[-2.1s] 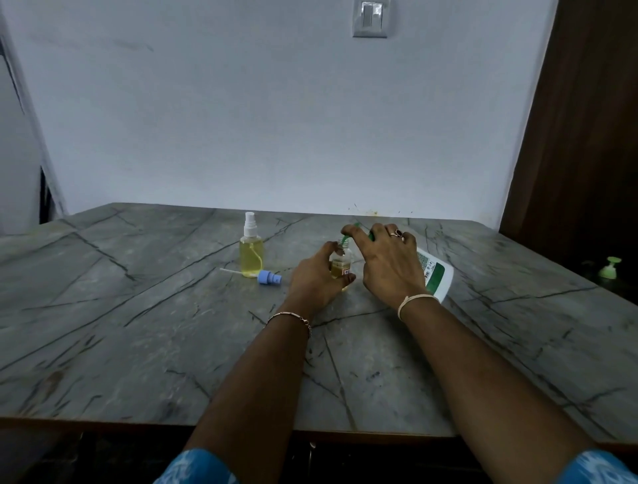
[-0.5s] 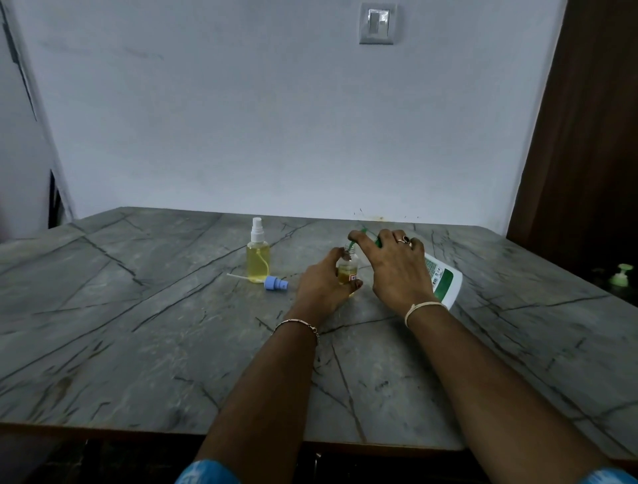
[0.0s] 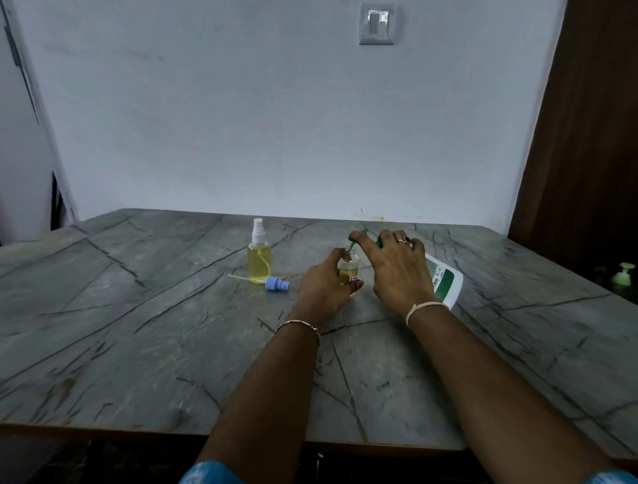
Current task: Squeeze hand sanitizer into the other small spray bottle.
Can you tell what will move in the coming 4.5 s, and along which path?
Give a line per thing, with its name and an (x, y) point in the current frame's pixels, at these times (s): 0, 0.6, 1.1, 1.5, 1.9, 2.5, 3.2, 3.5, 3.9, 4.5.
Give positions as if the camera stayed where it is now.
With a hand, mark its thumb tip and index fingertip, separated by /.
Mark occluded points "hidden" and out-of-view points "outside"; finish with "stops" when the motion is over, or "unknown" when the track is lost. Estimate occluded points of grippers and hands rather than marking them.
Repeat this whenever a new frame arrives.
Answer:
right hand: (378, 267)/(356, 228) (375, 265)/(356, 229) (379, 267)/(356, 230) (380, 267)/(355, 228) (376, 269)/(355, 228) (371, 269)/(354, 226) (381, 284)/(358, 219) (379, 277)/(359, 226) stops

